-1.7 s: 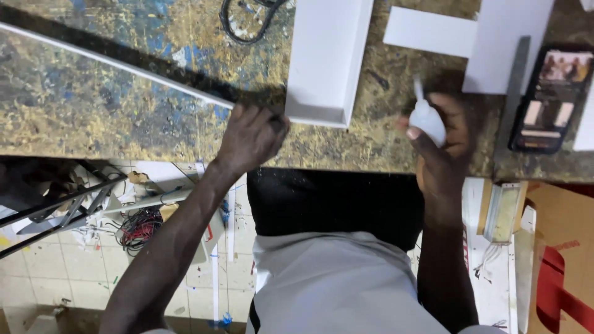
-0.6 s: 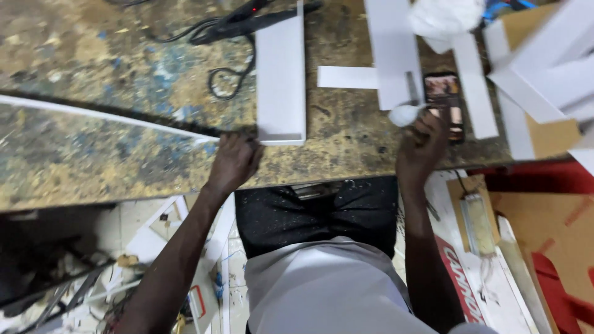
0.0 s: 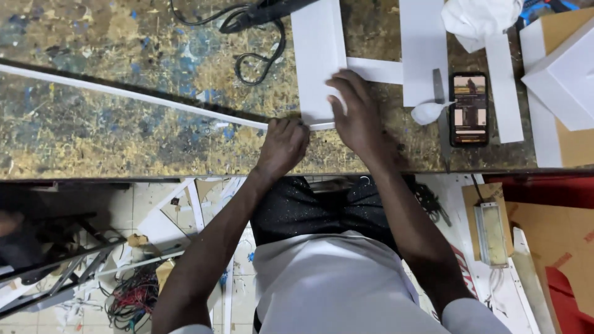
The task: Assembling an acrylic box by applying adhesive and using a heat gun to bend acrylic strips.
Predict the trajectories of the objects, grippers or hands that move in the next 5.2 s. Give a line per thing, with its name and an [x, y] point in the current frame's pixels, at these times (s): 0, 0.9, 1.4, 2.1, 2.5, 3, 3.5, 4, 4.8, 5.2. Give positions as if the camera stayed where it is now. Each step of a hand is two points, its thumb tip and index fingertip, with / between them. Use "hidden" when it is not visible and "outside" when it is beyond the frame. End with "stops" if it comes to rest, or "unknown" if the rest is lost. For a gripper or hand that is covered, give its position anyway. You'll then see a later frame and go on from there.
white acrylic box with long attached strip: [319, 58] [323, 57] [328, 76] [323, 64] [325, 57] [329, 66] [333, 74] [332, 74] [324, 52] [322, 53]
black corded heating tongs: [269, 11] [269, 11] [278, 4] [355, 74] [354, 89] [355, 79] [339, 76] [340, 76] [426, 105] [526, 77]
left hand: [309, 133]/[304, 133] [303, 138]/[301, 139] [302, 145]/[311, 129] [309, 138]/[306, 135] [305, 130]/[311, 125] [296, 133]/[308, 113] [297, 134]/[305, 114] [289, 129]/[307, 105] [325, 127]/[318, 120] [438, 173]/[448, 161]
right hand: [331, 96]/[327, 83] [297, 101]/[292, 94] [287, 22]/outside [337, 112]/[341, 64] [335, 123]/[335, 84] [331, 121]/[340, 75] [326, 120]/[328, 77] [333, 121]/[336, 74] [375, 147]/[412, 85] [487, 116]/[545, 55]

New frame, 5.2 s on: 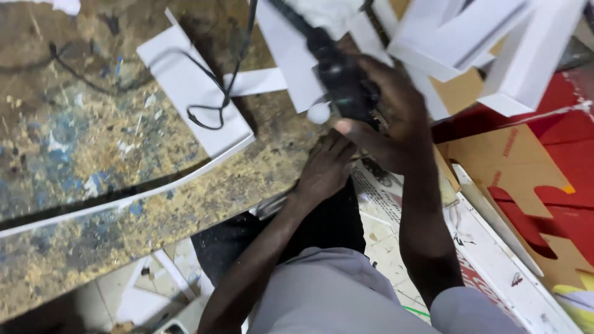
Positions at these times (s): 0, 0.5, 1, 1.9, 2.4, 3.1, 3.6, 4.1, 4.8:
white acrylic box with long attached strip: [197, 91] [197, 91] [197, 91] [197, 91] [195, 92] [209, 101] [215, 105] stops
black corded heating tongs: [345, 85] [364, 93] [320, 95] [228, 130] [243, 121] [214, 125] [231, 120] [222, 134] [197, 143]
thin metal ruler: [329, 97] [330, 106] [232, 191] outside hidden hidden hidden hidden hidden
left hand: [352, 163]/[356, 147] [338, 158]/[339, 152] [182, 232]/[202, 228] outside [171, 187]/[178, 166] [210, 169]/[202, 146] [212, 174]/[187, 134] [210, 180]/[183, 133] [211, 160]/[186, 130]
right hand: [338, 125]/[358, 54] [357, 112]/[368, 61] [312, 120]/[319, 66] [220, 148]/[213, 102] [246, 142]/[239, 108] [205, 165]/[196, 115] [220, 151]/[213, 114] [221, 163]/[209, 123] [201, 165]/[190, 131]

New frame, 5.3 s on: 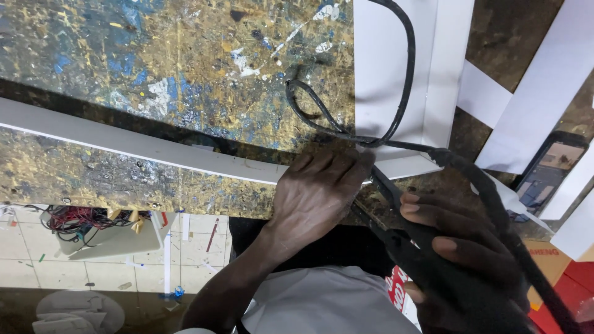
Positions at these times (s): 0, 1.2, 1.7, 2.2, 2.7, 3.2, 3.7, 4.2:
white acrylic box with long attached strip: [408, 79] [410, 77] [413, 69] [416, 57] [431, 56] [441, 110] [437, 109] [436, 110]
black corded heating tongs: [436, 264] [438, 273] [442, 275] [452, 280] [454, 267] [447, 274] [445, 259] [446, 255]
left hand: [356, 177]/[371, 152] [358, 169]/[368, 159] [362, 173]/[368, 162] [354, 171]/[362, 164] [347, 167]/[354, 154] [357, 182]/[360, 169] stops
right hand: [414, 281]/[441, 244] [394, 286]/[432, 241] [396, 283]/[435, 236] [394, 277]/[430, 223] [393, 276]/[425, 242] [410, 282]/[434, 243] [408, 271]/[431, 231] [407, 264]/[429, 227]

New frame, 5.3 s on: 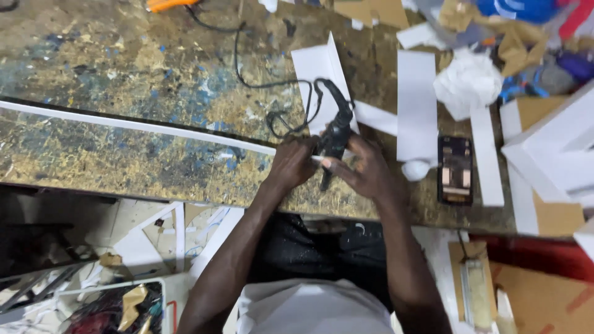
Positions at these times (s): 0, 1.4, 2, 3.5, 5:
white acrylic box with long attached strip: [323, 93] [324, 92] [328, 111] [311, 142] [308, 144]
black corded heating tongs: [336, 139] [373, 102] [330, 28] hidden hidden
left hand: [313, 161]/[315, 151] [300, 162]/[314, 131] [309, 176]/[318, 163] [330, 185]/[336, 176] [351, 190]/[361, 185]
right hand: [325, 164]/[326, 137] [354, 123]/[354, 110] [334, 62]/[334, 39] [374, 176]/[362, 159] [375, 181]/[365, 160]

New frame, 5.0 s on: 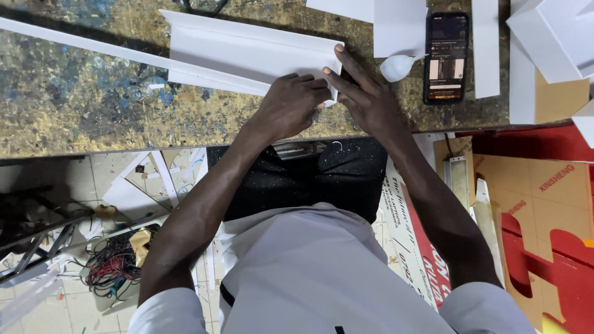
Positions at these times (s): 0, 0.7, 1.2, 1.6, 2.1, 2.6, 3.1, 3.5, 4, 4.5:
left hand: [318, 109]/[329, 101] [316, 104]/[325, 101] [317, 107]/[326, 101] [315, 105]/[325, 101] [314, 106]/[322, 105] [323, 99]/[327, 98] [304, 93]/[310, 98] [299, 98]/[309, 95] [302, 103]/[304, 102] [306, 102]/[305, 104]
right hand: [345, 94]/[327, 69] [344, 94]/[325, 71] [343, 94]/[328, 71] [341, 97]/[327, 74] [343, 96]/[327, 71] [336, 95]/[329, 70] [335, 93]/[329, 71] [345, 93]/[322, 77] [348, 96]/[324, 71] [338, 100]/[337, 75]

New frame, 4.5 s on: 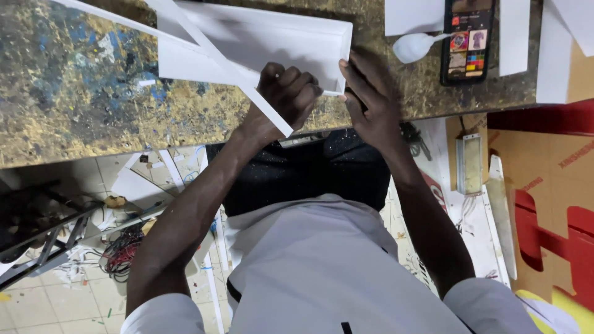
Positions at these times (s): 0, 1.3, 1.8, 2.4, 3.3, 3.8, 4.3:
small white glue bottle: [413, 46] [413, 46] [413, 46] [413, 46] [530, 14] [528, 12] [410, 45]
left hand: [309, 91]/[308, 95] [324, 101]/[318, 92] [326, 85]/[318, 90] stops
right hand: [345, 90]/[344, 63] [361, 87]/[353, 70] [397, 80]/[410, 61] [397, 53]/[456, 19] [508, 20]/[529, 2] [507, 16]/[530, 2] [403, 57]/[410, 23]

